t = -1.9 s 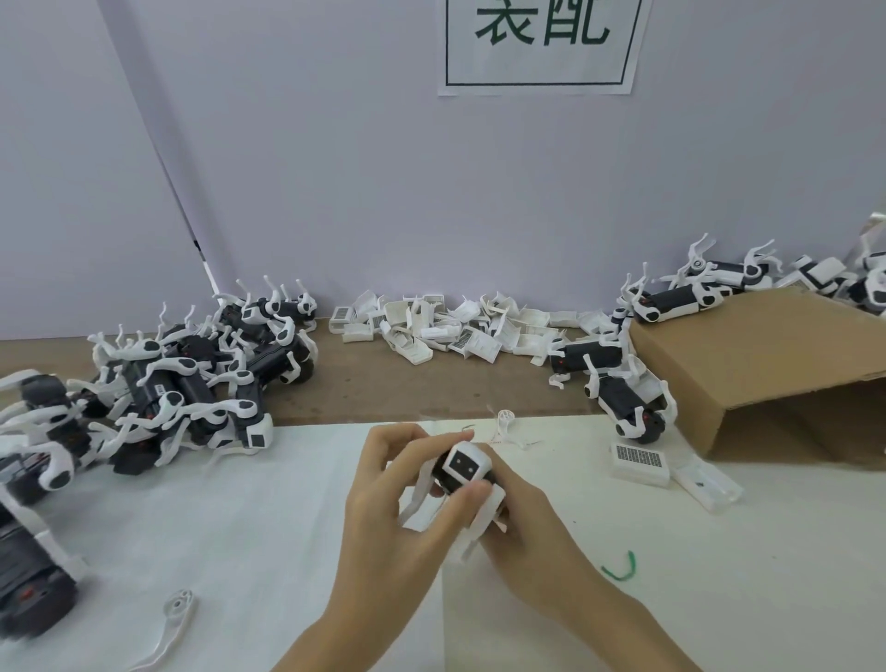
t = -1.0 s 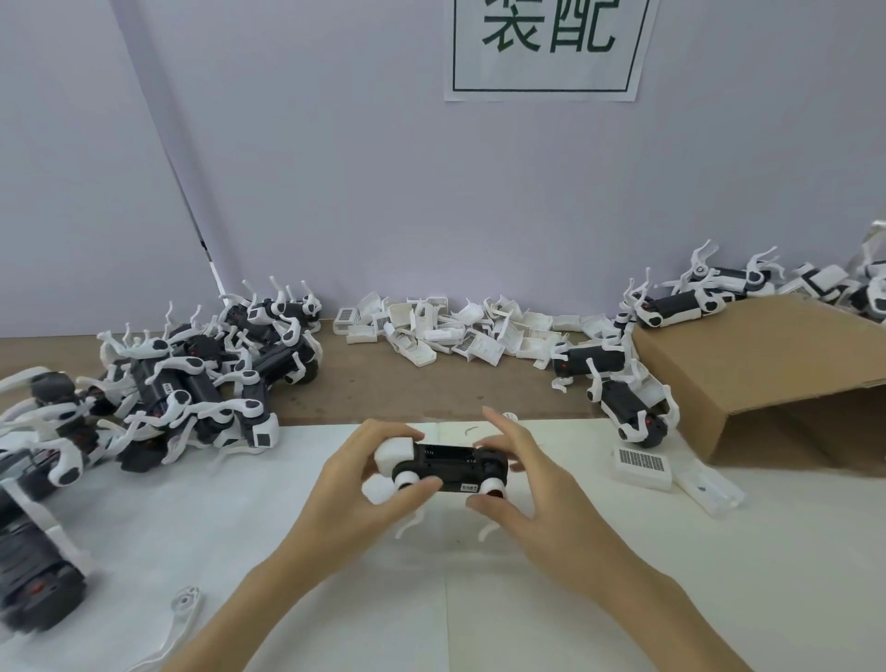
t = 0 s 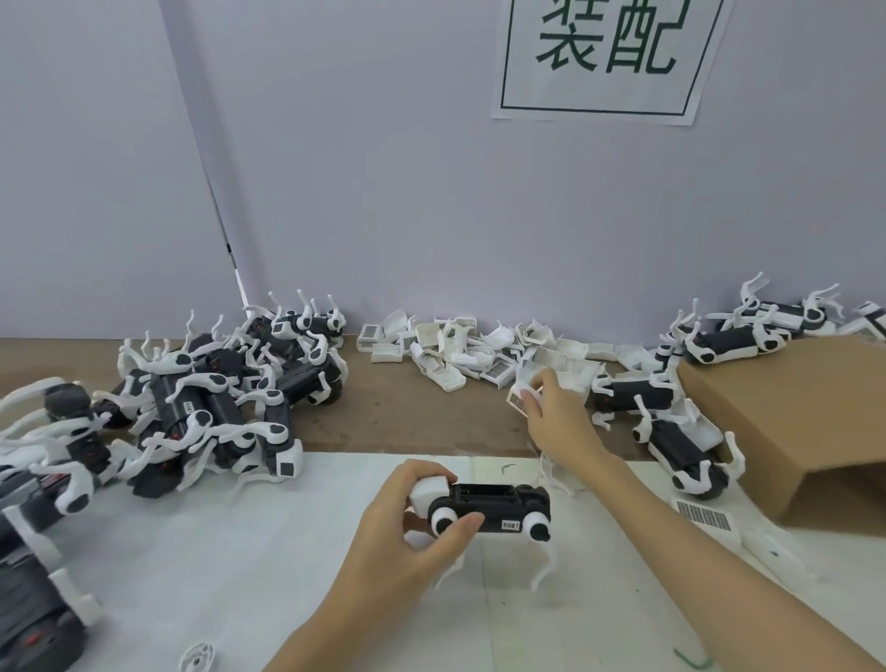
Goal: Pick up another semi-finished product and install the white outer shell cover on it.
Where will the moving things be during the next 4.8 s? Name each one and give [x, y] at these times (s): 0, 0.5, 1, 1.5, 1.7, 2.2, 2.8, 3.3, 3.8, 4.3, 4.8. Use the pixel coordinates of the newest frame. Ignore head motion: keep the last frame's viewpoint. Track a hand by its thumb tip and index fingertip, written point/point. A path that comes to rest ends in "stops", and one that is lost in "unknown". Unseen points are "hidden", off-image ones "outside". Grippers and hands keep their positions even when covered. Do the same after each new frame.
black and white robot dog: [485, 509] [580, 635] [612, 645] outside [662, 666] outside outside [638, 663] [647, 669] outside outside
white shell cover with grid: [525, 396] [563, 477] [527, 532] [546, 565] [536, 570] [536, 571] [541, 557] [534, 532] [535, 544] [580, 523] [557, 538]
left hand: [473, 521]/[454, 482] [504, 574]/[484, 498] [514, 582]/[505, 493] [532, 592]/[515, 495] [513, 567]/[520, 512] [506, 551]/[518, 519] [535, 572]/[524, 519] [510, 560]/[515, 507] [512, 564]/[514, 523] [605, 642]/[553, 488] [512, 533]/[509, 491]
right hand: [526, 390]/[534, 394] [552, 507]/[548, 451] [520, 553]/[507, 506] [536, 571]/[535, 528] [525, 573]/[528, 534] [528, 571]/[522, 518] [566, 523]/[537, 522] [525, 575]/[531, 524] [522, 576]/[535, 544] [543, 572]/[528, 508] [526, 564]/[534, 487]

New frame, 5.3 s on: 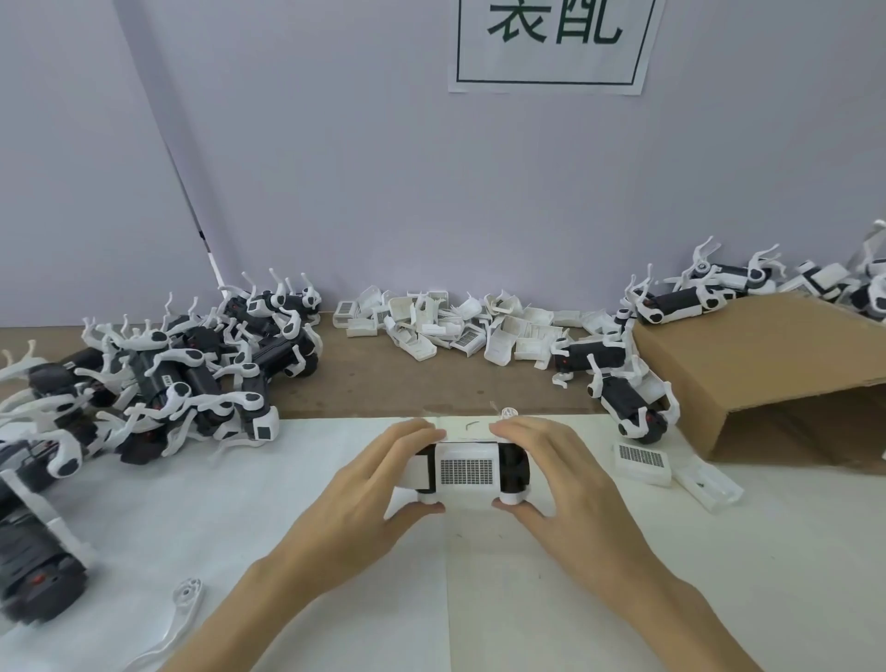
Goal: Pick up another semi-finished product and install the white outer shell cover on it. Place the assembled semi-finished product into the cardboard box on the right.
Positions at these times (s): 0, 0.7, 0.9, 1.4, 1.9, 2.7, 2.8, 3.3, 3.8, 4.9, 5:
black and white robot dog: [468, 470] [615, 289] [544, 318] stops
black and white robot dog: [253, 405] [253, 405] [243, 398] [374, 413] [444, 433] [455, 465] [456, 460] [441, 444] [473, 448] [455, 436] [467, 439]
left hand: [444, 501]/[443, 430] [300, 448]/[278, 399] [264, 465]/[257, 418] [385, 444]/[384, 406] [394, 415]/[418, 416] [426, 481]/[436, 421] [401, 464]/[437, 425] [428, 455]/[396, 380] [464, 498]/[433, 392] [502, 495]/[455, 398] [513, 508]/[462, 398]
right hand: [497, 501]/[492, 430] [572, 317]/[549, 340] [522, 412]/[498, 421] [499, 451]/[476, 454] [471, 446]/[476, 426] [502, 413]/[476, 410] [493, 421]/[461, 440] [487, 447]/[475, 409] [517, 414]/[496, 416] [492, 447]/[450, 436] [496, 447]/[451, 440]

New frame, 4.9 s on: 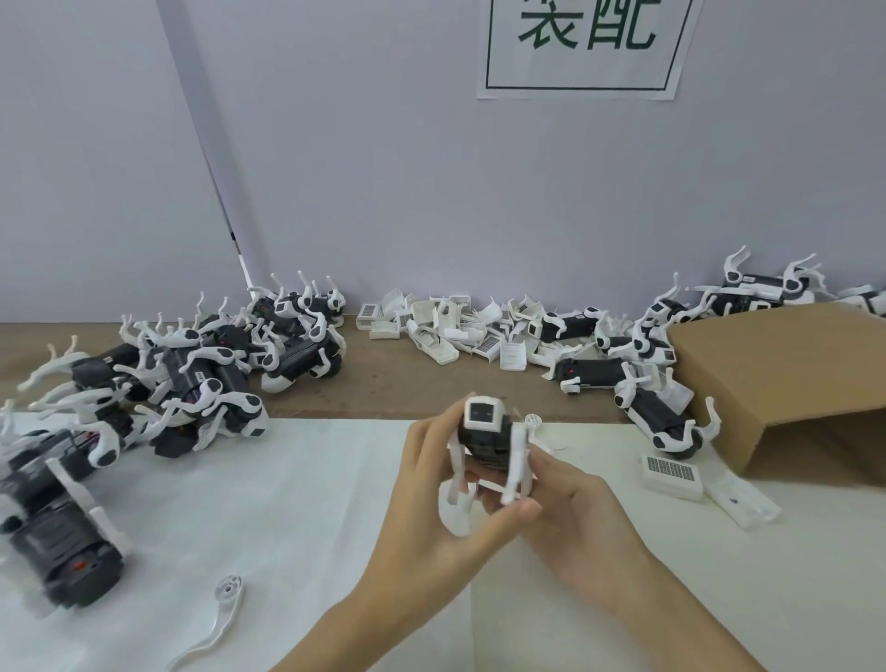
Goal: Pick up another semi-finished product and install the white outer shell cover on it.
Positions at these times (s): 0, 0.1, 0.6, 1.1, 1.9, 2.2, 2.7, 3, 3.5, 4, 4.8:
black and white robot dog: [491, 441] [503, 444] [485, 429] [454, 458] [441, 458] [440, 456] [448, 466] [458, 473] [459, 477] [470, 482] [477, 493]
white shell cover with grid: [514, 356] [514, 356] [514, 356] [514, 356] [514, 356] [509, 362] [554, 431] [520, 438] [545, 452] [528, 454] [502, 487]
left hand: [532, 502]/[484, 403] [543, 516]/[491, 403] [403, 408]/[450, 394] [453, 488]/[440, 404] [428, 445]/[413, 435] [424, 442]/[410, 436] [440, 448]/[420, 437] [449, 469]/[428, 443] [453, 479]/[431, 442] [477, 510]/[451, 443] [479, 519]/[470, 449]
right hand: [518, 453]/[476, 440] [522, 453]/[476, 445] [523, 449]/[520, 392] [488, 495]/[494, 419] [491, 372]/[490, 364] [508, 372]/[498, 355] [536, 434]/[536, 421] [514, 454]/[516, 426] [521, 434]/[545, 470] [503, 460]/[500, 415] [478, 513]/[476, 427]

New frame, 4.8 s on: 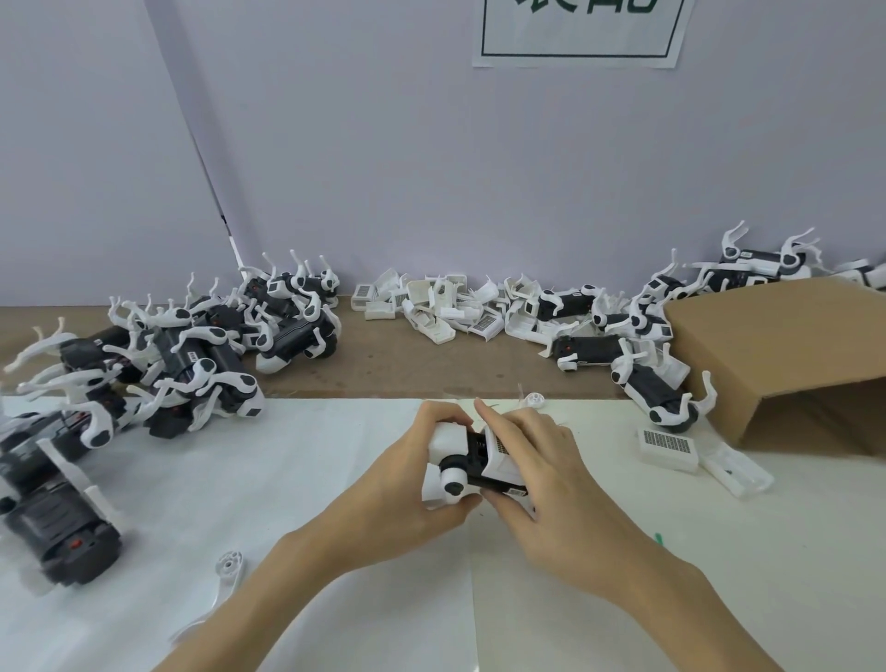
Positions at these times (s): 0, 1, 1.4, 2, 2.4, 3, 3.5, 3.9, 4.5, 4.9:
black and white robot dog: [476, 467] [482, 457] [479, 458] [480, 462] [470, 451] [478, 472] [498, 467] [487, 455] [491, 453] [486, 447]
white shell cover with grid: [501, 460] [489, 438] [487, 440] [489, 446] [476, 455] [485, 479] [501, 447] [491, 441] [503, 442] [498, 450]
left hand: [478, 492]/[469, 423] [470, 461]/[477, 421] [463, 462]/[476, 424] [458, 470]/[470, 433] [458, 440]/[455, 419] [464, 459]/[455, 442] [486, 478]/[485, 420] [471, 466]/[476, 426] [507, 472]/[487, 389] [479, 470]/[469, 394]
right hand: [478, 486]/[474, 402] [477, 481]/[483, 422] [473, 482]/[487, 429] [502, 447]/[482, 445] [477, 479]/[480, 431] [482, 471]/[486, 459] [526, 420]/[490, 459] [497, 475]/[495, 433] [505, 484]/[497, 421] [496, 470]/[497, 432]

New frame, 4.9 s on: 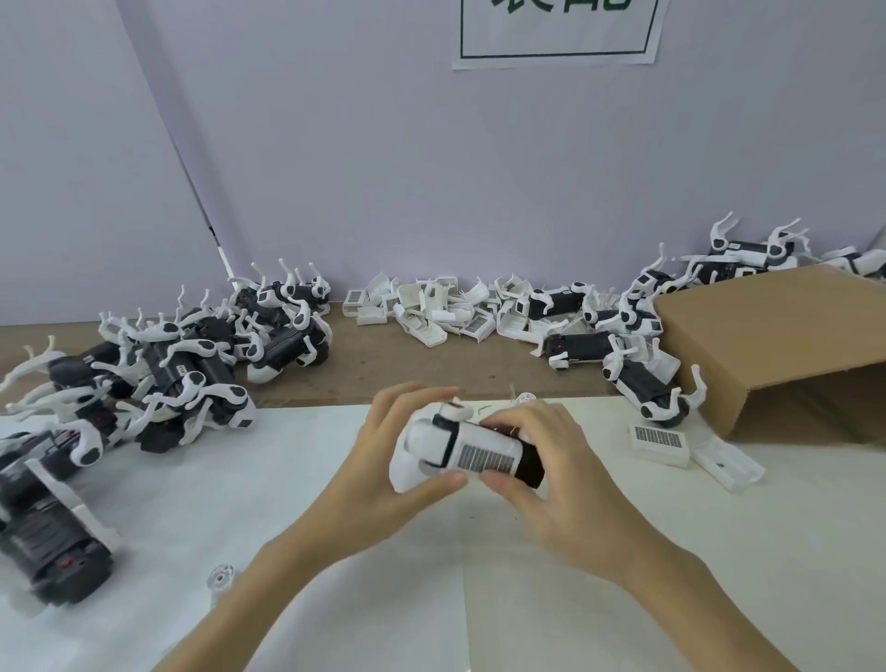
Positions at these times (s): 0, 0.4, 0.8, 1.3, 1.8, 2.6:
black and white robot dog: [473, 450] [467, 463] [482, 468] [480, 435] [477, 457] [453, 450]
white shell cover with grid: [486, 453] [472, 467] [497, 460] [494, 412] [487, 442] [454, 437]
left hand: [466, 474]/[454, 398] [452, 444]/[454, 414] [482, 479]/[474, 439] [486, 451]/[476, 399] [462, 422]/[459, 397] [409, 402]/[426, 394]
right hand: [484, 473]/[485, 435] [481, 462]/[485, 450] [516, 420]/[494, 445] [493, 459]/[478, 429] [474, 473]/[468, 412] [470, 472]/[470, 409]

